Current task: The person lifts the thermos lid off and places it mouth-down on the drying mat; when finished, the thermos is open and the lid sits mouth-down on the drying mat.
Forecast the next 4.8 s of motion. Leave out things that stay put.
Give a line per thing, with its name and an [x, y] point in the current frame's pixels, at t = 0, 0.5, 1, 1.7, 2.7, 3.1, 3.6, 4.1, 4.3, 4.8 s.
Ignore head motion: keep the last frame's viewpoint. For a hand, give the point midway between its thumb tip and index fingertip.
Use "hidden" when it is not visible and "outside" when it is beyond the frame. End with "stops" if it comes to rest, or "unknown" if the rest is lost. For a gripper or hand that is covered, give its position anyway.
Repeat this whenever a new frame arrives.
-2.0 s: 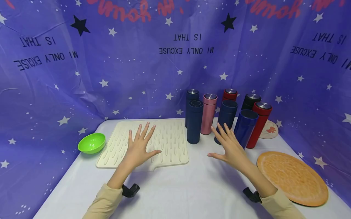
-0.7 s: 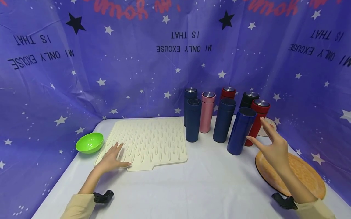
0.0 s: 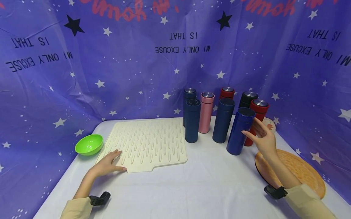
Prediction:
glossy blue thermos body: [240, 134] [240, 134] [239, 134] [235, 134] [217, 132] [210, 132] [203, 131] [198, 134] [195, 136] [191, 144]
glossy blue thermos lid: [246, 114] [246, 114] [246, 114] [234, 115] [205, 117] [196, 117] [186, 119] [179, 127] [176, 130] [170, 141]
right hand: [250, 124] [247, 124] [245, 126] [238, 127] [215, 128] [207, 129] [199, 129] [193, 135] [191, 138] [186, 146]

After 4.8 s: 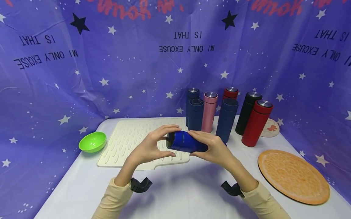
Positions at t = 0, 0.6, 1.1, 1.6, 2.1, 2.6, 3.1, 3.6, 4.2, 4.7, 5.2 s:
left hand: [177, 143] [175, 145] [172, 144] [171, 137] [174, 145] [172, 144] [172, 138] [174, 146] [172, 142] [173, 138] [173, 144]

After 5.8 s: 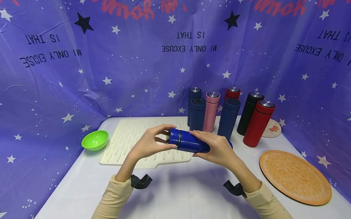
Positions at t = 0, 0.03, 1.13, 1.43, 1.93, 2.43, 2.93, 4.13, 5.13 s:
glossy blue thermos body: [198, 143] [198, 143] [198, 142] [197, 140] [198, 141] [199, 139] [199, 136] stops
glossy blue thermos lid: [174, 138] [174, 138] [172, 135] [169, 132] [159, 126] [143, 120] [138, 120] [129, 124] [130, 125]
left hand: [175, 138] [175, 138] [173, 136] [169, 132] [158, 127] [144, 120] [138, 119] [127, 123] [129, 123]
right hand: [191, 146] [191, 146] [193, 144] [193, 143] [193, 140] [195, 136] [198, 131] [201, 129] [201, 131]

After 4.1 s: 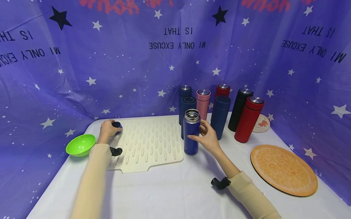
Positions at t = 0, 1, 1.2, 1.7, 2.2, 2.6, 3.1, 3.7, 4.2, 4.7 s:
left hand: [115, 125] [117, 125] [119, 123] [128, 129] [134, 140] [130, 150] [128, 153] [128, 156] unknown
right hand: [192, 128] [192, 130] [195, 130] [202, 131] [212, 129] [221, 126] [226, 119] [222, 116] [221, 118] [222, 114]

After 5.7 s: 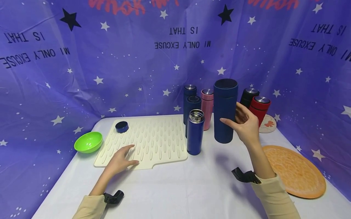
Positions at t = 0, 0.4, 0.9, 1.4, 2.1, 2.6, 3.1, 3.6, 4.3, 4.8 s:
matte navy thermos body: [224, 117] [220, 121] [210, 125] [202, 131] [191, 139] [189, 142] [188, 142] [193, 141] stops
matte navy thermos lid: [226, 87] [213, 94] [192, 110] [178, 122] [167, 135] [165, 138] [164, 136] [167, 135] [170, 138] [170, 140]
left hand: [134, 154] [138, 147] [149, 131] [159, 128] [167, 136] [166, 139] [166, 137] [167, 134] [170, 138] [172, 140]
right hand: [227, 110] [222, 116] [209, 125] [200, 132] [189, 141] [188, 143] [186, 144] [188, 143] [191, 145] [192, 145]

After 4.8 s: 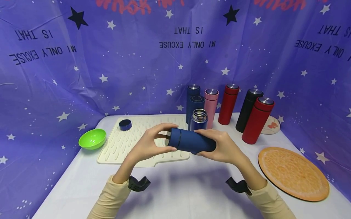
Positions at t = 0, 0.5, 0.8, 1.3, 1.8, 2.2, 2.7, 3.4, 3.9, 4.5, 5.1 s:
matte navy thermos body: [198, 142] [198, 142] [200, 142] [199, 144] [198, 143] [200, 142] [200, 143] [202, 140] [199, 142] [202, 140] [207, 134]
matte navy thermos lid: [174, 138] [174, 138] [172, 136] [175, 141] [173, 138] [174, 138] [175, 140] [174, 136] [174, 139] [172, 135] [162, 128]
left hand: [175, 139] [175, 139] [174, 135] [177, 143] [175, 139] [175, 139] [175, 141] [173, 135] [175, 141] [172, 135] [161, 129]
right hand: [195, 144] [195, 145] [195, 144] [196, 146] [195, 145] [196, 145] [198, 145] [197, 143] [196, 144] [198, 142] [208, 136]

